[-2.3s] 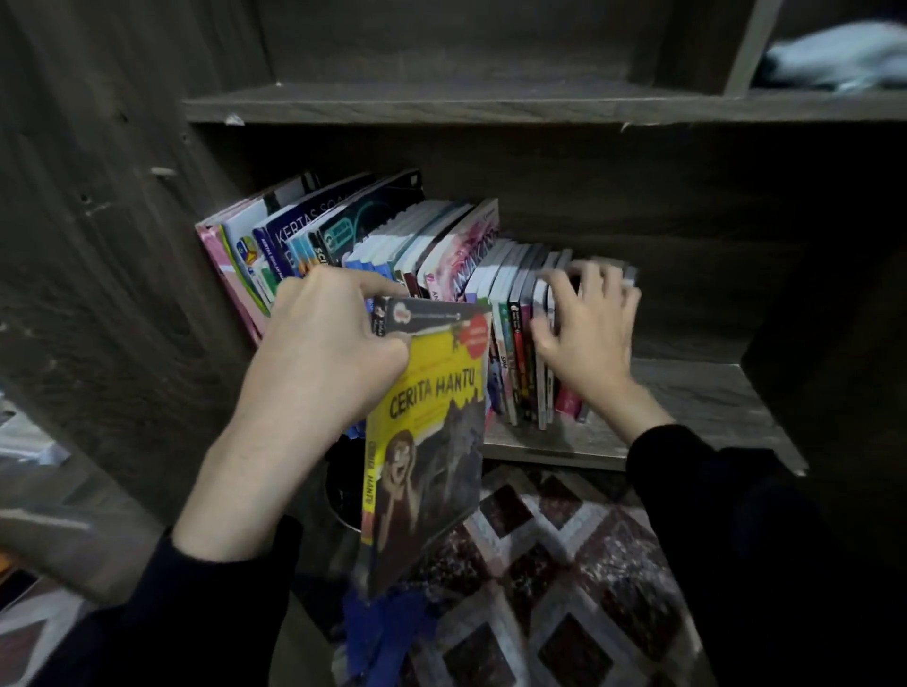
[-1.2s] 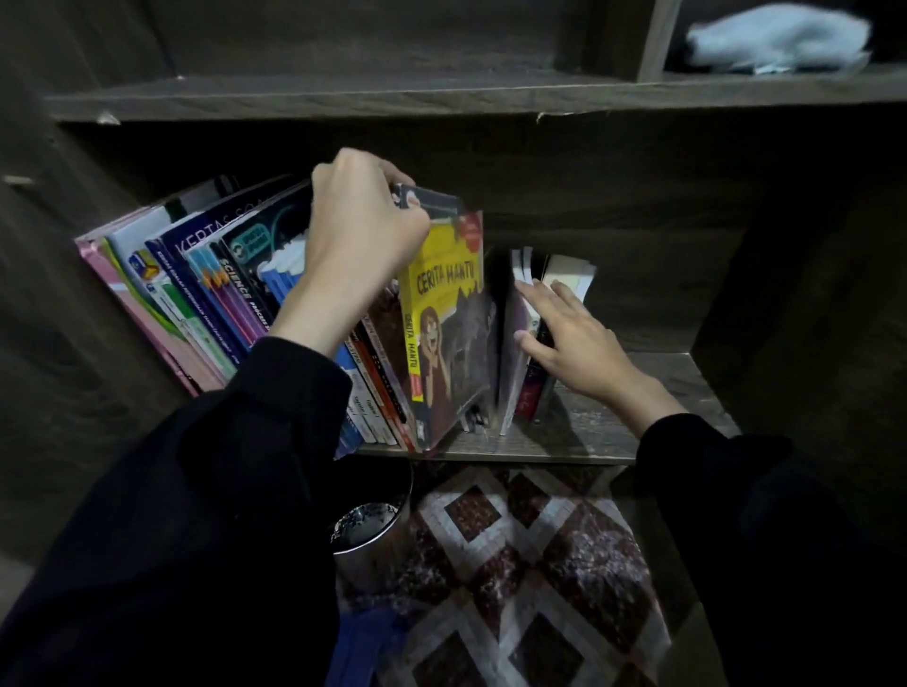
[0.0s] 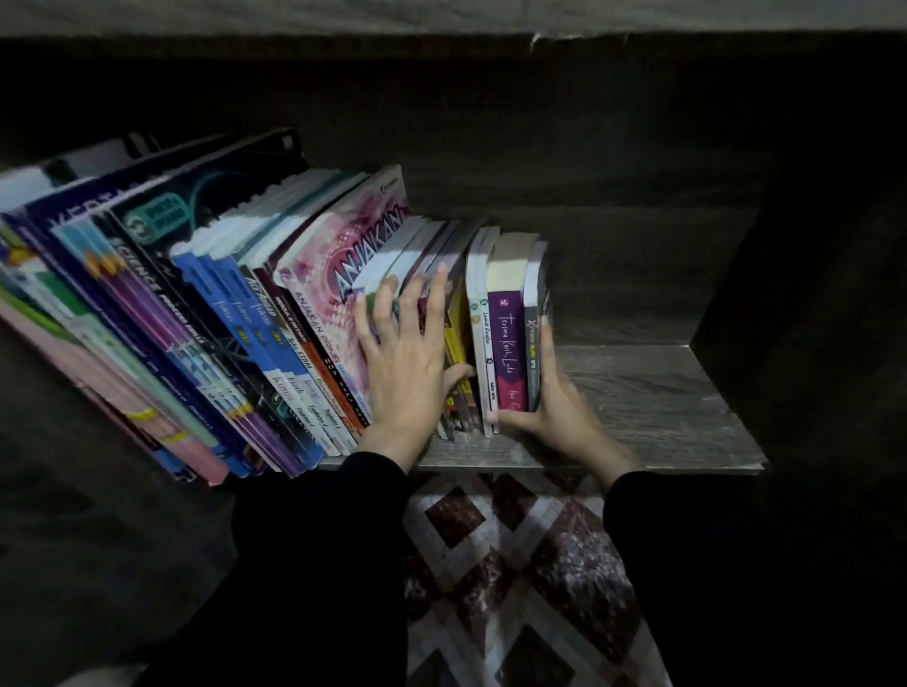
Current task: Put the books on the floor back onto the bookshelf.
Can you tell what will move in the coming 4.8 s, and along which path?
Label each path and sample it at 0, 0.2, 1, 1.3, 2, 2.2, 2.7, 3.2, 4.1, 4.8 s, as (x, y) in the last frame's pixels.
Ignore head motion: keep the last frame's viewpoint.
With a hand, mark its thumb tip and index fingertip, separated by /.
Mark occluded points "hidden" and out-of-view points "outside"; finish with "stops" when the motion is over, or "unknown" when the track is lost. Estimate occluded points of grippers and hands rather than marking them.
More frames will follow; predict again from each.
pink Anjakan Prima mathematics book: (340, 283) (340, 283) (340, 283) (340, 283) (340, 283) (340, 283) (340, 283) (340, 283) (340, 283) (311, 330)
left hand: (472, 379)/(426, 265) (483, 384)/(425, 268) (437, 362)/(392, 317) (436, 373)/(388, 327) (490, 386)/(415, 386) (498, 364)/(423, 377) (366, 424)/(274, 329) (330, 383)/(254, 310) (312, 307)/(275, 249) (308, 305)/(283, 238)
right hand: (480, 418)/(549, 313) (483, 404)/(546, 309) (531, 340)/(520, 333) (526, 333)/(514, 326) (531, 354)/(538, 351) (522, 374)/(540, 364) (366, 459)/(394, 424) (347, 451)/(387, 426) (373, 343)/(354, 257) (379, 347)/(354, 258)

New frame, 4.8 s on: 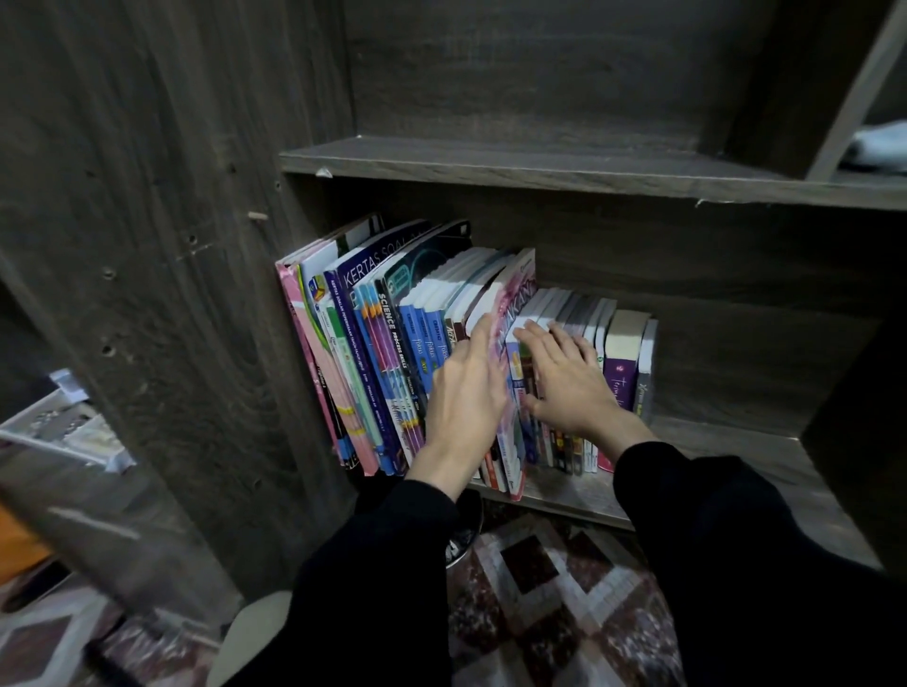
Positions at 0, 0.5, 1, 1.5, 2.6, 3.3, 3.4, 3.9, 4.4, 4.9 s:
pink Anjakan Prima mathematics book: (507, 371) (501, 384) (490, 413) (464, 451) (321, 501) (350, 442) (353, 437) (370, 407) (435, 373) (478, 385)
left hand: (495, 352)/(486, 304) (496, 394)/(463, 334) (491, 416)/(455, 352) (445, 412)/(428, 341) (326, 393)/(307, 279) (307, 337)/(284, 250) (310, 340)/(285, 249) (331, 314)/(313, 220) (413, 293)/(403, 207) (477, 373)/(453, 316)
right hand: (522, 390)/(515, 320) (520, 390)/(515, 321) (519, 392)/(515, 321) (512, 391)/(513, 322) (469, 340)/(476, 314) (482, 343)/(490, 316) (482, 342)/(490, 315) (484, 340)/(494, 318) (490, 343)/(497, 324) (482, 344)/(486, 321)

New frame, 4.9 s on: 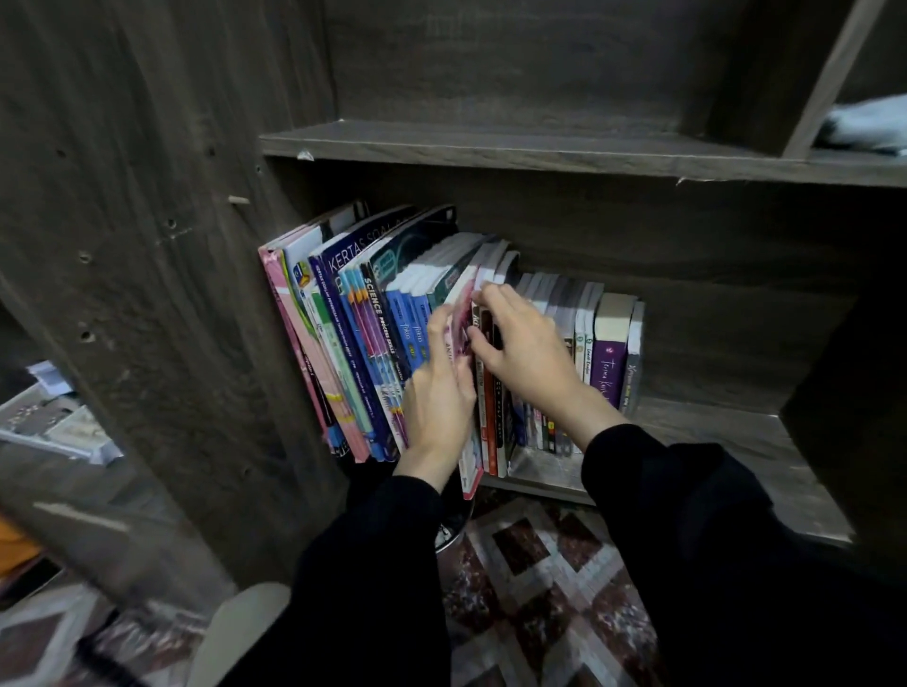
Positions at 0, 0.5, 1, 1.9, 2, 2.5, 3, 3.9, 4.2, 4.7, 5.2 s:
pink Anjakan Prima mathematics book: (465, 365) (451, 360) (450, 370) (446, 392) stops
blue and white Fokus Sukses Kimia book: hidden hidden hidden hidden hidden (370, 351) (362, 354) (305, 506) (323, 466) (302, 448) (330, 399)
left hand: (465, 356)/(440, 300) (509, 463)/(450, 405) (517, 451)/(460, 396) (395, 346)/(337, 288) (398, 355)/(347, 290) (365, 345)/(343, 277) (365, 354)/(334, 313) (335, 324)/(313, 247) (336, 306)/(311, 231) (296, 283)/(266, 207) (310, 238)/(276, 149)
right hand: (469, 327)/(473, 304) (477, 338)/(467, 291) (459, 343)/(454, 283) (428, 329)/(434, 289) (427, 290)/(436, 267) (390, 277)/(374, 256) (393, 277)/(379, 262) (420, 270)/(411, 227) (446, 328)/(453, 276) (444, 327)/(430, 270) (453, 312)/(470, 277)

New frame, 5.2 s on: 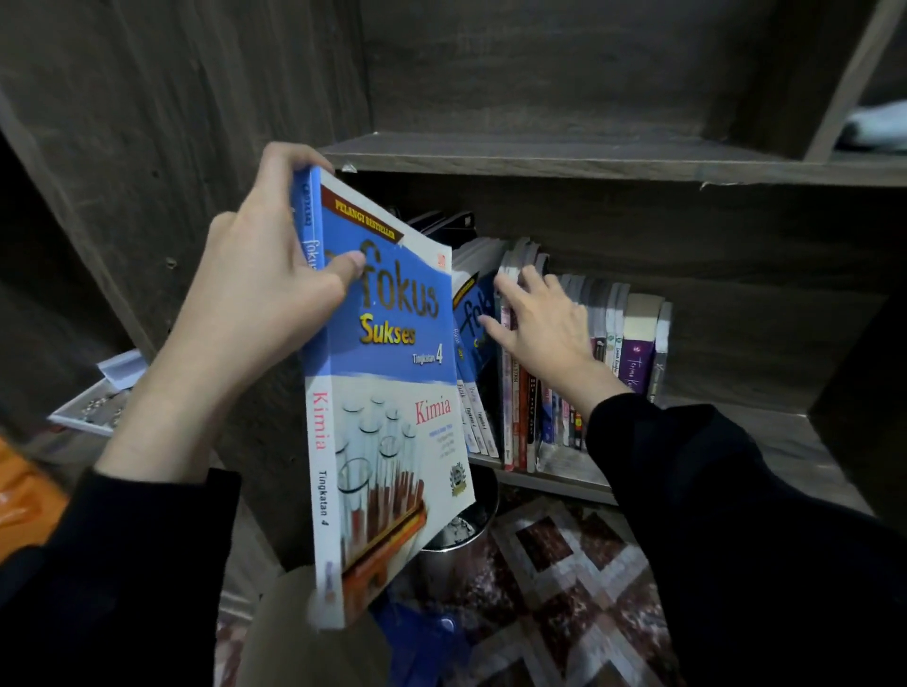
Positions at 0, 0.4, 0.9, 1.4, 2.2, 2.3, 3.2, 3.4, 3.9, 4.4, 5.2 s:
blue and white Fokus Sukses Kimia book: (388, 385) (435, 363) (423, 337) (458, 321) (480, 354) (473, 362) (466, 350) stops
left hand: (366, 244)/(341, 168) (392, 247)/(371, 177) (363, 219)/(346, 160) (423, 227)/(407, 163) (498, 424)/(454, 365) (511, 443)/(463, 381) (536, 373)/(473, 332) (534, 376)/(483, 328) (544, 405)/(462, 349) (501, 427)/(450, 342) (493, 414)/(451, 321)
right hand: (484, 312)/(499, 278) (520, 311)/(521, 283) (508, 315)/(520, 286) (512, 313)/(525, 292) (499, 322)/(509, 298) (492, 322)/(501, 293) (670, 389)/(637, 399) (661, 383)/(628, 390) (643, 377)/(651, 387) (496, 452)/(518, 430) (470, 378)/(479, 281)

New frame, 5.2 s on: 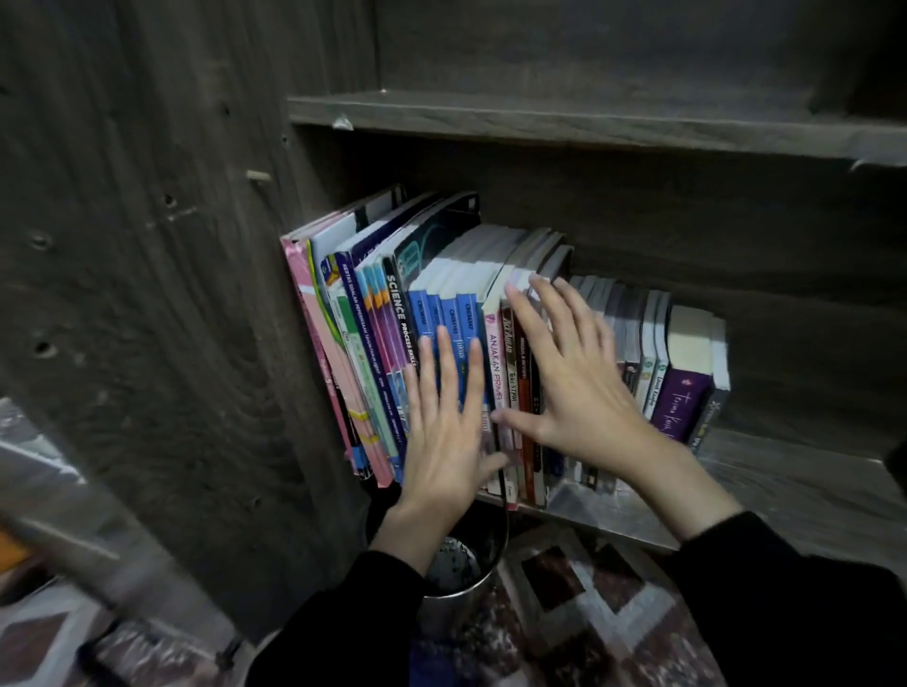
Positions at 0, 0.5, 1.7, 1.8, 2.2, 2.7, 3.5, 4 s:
teal OMG book with flag cover: hidden hidden (386, 363) (382, 372) (382, 422) (346, 538) (455, 606) (526, 566)
left hand: (513, 450)/(468, 333) (439, 373)/(394, 312) (377, 356)/(365, 284) (375, 376)/(350, 324) (373, 385)/(353, 324) (320, 394)/(317, 303) (456, 470)/(472, 398) (514, 407)/(536, 298)
right hand: (489, 408)/(509, 284) (457, 344)/(471, 241) (447, 309)/(400, 259) (447, 307)/(400, 259) (443, 311)/(396, 260) (404, 310)/(373, 268) (518, 368)/(526, 271) (584, 382)/(577, 313)

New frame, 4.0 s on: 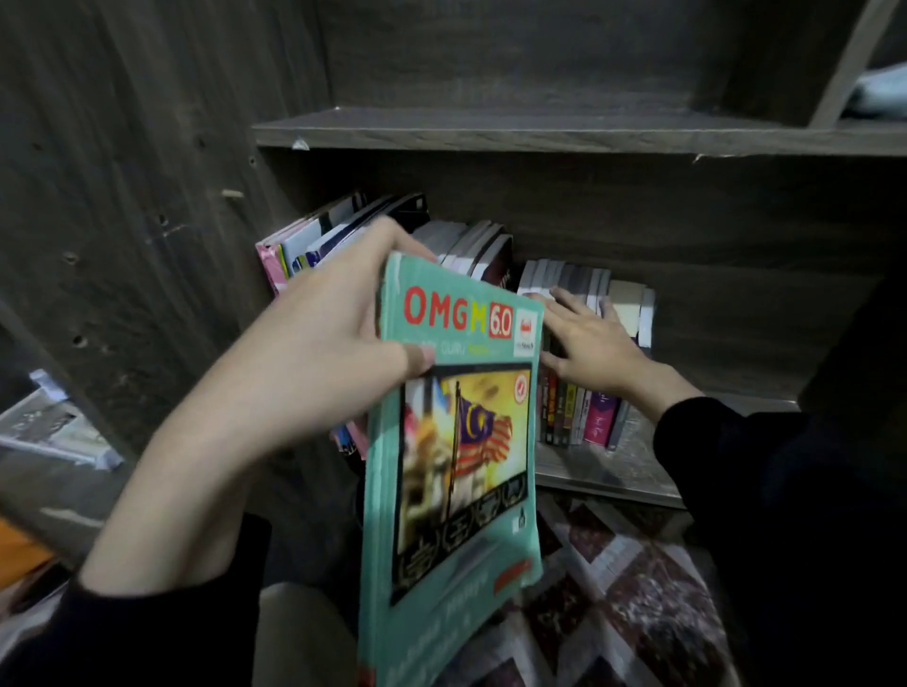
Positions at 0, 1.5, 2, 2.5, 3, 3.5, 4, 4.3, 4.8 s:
teal OMG book with flag cover: (456, 467) (501, 344) (505, 344) (502, 357) (499, 355) (487, 273) stops
green and grey-blue workbook: (306, 301) (306, 301) (306, 301) (306, 301) (306, 301) (306, 301) (318, 351) (313, 362) (320, 395)
left hand: (441, 356)/(444, 274) (489, 401)/(461, 317) (506, 311)/(468, 239) (497, 302)/(490, 243) (478, 261)/(480, 232) (315, 334)/(296, 274) (325, 352)/(307, 268) (334, 358)/(289, 316) (325, 373)/(285, 313)
right hand: (528, 349)/(518, 292) (549, 357)/(530, 300) (532, 354)/(517, 298) (537, 357)/(521, 297) (529, 354)/(496, 303) (335, 316)/(295, 248) (337, 312)/(304, 245) stops

